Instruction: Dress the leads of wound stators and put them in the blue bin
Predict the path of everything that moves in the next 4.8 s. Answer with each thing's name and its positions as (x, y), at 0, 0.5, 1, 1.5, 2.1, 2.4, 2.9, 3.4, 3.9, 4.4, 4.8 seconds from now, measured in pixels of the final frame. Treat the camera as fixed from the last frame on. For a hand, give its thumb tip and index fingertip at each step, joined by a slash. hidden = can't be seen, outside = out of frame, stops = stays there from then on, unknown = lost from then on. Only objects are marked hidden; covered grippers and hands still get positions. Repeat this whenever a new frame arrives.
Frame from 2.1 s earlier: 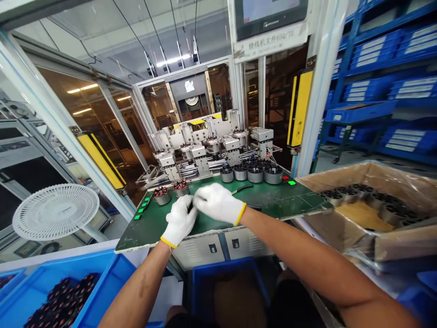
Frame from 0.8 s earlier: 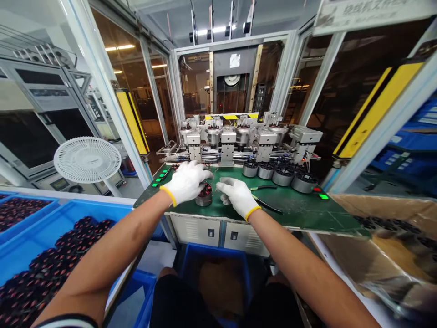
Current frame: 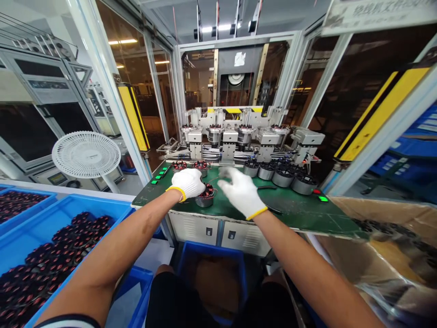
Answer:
left hand: (201, 187)/(197, 184) (201, 187)/(196, 186) (186, 180)/(186, 178) unknown
right hand: (223, 180)/(224, 170) (233, 194)/(230, 193) (229, 194)/(227, 191) (215, 200)/(210, 189) (219, 190)/(213, 189) (222, 179)/(217, 179) (202, 223)/(198, 229) (219, 190)/(220, 188) (229, 197)/(229, 199) (225, 191)/(224, 192) (220, 209)/(218, 209)

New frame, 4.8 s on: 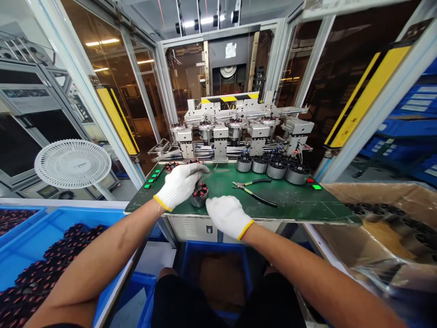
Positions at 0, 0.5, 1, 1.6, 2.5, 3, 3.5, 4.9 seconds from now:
left hand: (202, 174)/(209, 174) (200, 196)/(203, 193) (202, 202)/(207, 195) (206, 194)/(211, 193) (208, 197)/(211, 196) (209, 201)/(212, 192) (210, 204)/(206, 180) (208, 202)/(205, 183)
right hand: (215, 207)/(214, 207) (214, 211)/(212, 210) (207, 197)/(205, 193) (207, 218)/(208, 219) (214, 205)/(217, 211) (214, 198)/(215, 197) unknown

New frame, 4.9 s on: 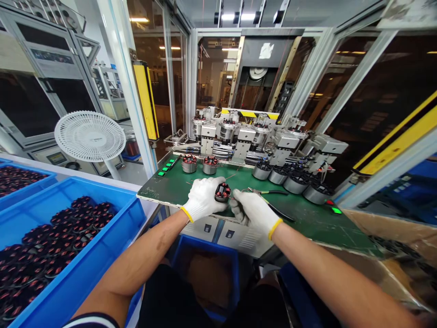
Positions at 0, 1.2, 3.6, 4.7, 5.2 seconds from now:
left hand: (225, 203)/(224, 183) (219, 210)/(228, 184) unknown
right hand: (233, 190)/(228, 207) (217, 267)/(216, 282) (223, 173)/(226, 173) (237, 186)/(227, 184) (237, 203)/(229, 192)

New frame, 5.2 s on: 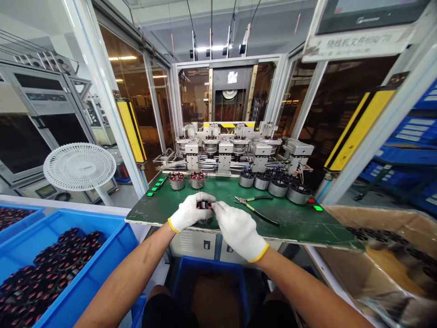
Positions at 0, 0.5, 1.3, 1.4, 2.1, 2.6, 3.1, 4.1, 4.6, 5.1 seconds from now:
left hand: (211, 214)/(214, 201) (210, 214)/(215, 199) (209, 224)/(217, 216) (212, 231)/(219, 226) (203, 213)/(212, 212) (214, 198)/(219, 196) (207, 220)/(213, 211) (209, 218)/(212, 208) (203, 220)/(197, 193) (210, 219)/(208, 197)
right hand: (219, 214)/(213, 204) (214, 210)/(210, 204) (220, 214)/(215, 211) (220, 213)/(215, 210) (220, 216)/(217, 215) (214, 232)/(214, 230) (212, 233)/(213, 232) (224, 212)/(219, 206) (232, 235)/(223, 221) (215, 214)/(213, 200)

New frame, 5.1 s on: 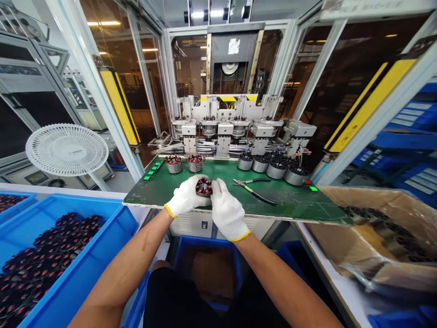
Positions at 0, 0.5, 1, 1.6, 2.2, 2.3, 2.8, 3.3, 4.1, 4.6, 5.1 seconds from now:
left hand: (210, 200)/(207, 179) (210, 200)/(207, 179) (210, 201)/(208, 180) (210, 200)/(208, 181) (208, 202)/(208, 180) (207, 202)/(209, 181) (201, 205)/(211, 184) (206, 204)/(207, 181) (208, 203)/(209, 182) (213, 203)/(205, 183) (205, 202)/(209, 185)
right hand: (215, 196)/(213, 182) (217, 190)/(214, 200) (213, 183)/(213, 198) (214, 191)/(212, 202) (215, 190)/(212, 202) (216, 200)/(214, 196) (204, 207)/(201, 214) (215, 204)/(213, 199) (223, 199)/(221, 199) (207, 174)/(203, 167) (214, 186)/(206, 187)

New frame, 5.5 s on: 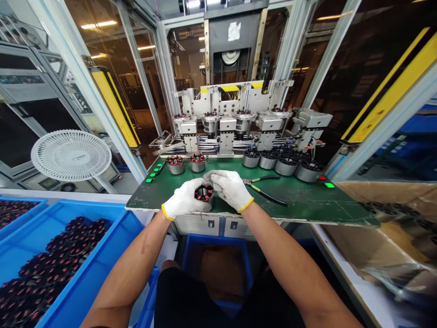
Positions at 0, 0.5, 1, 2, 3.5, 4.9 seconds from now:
wound stator with copper leads: (204, 197) (206, 195) (210, 205) (206, 193) stops
left hand: (210, 205)/(213, 188) (209, 199)/(215, 184) (209, 202)/(221, 198) (212, 219)/(216, 217) (213, 204)/(218, 198) (212, 205)/(211, 180)
right hand: (211, 177)/(205, 177) (222, 202)/(219, 201) (216, 206)/(220, 213) (226, 196)/(218, 189) (228, 191)/(220, 180) (204, 243)/(189, 221)

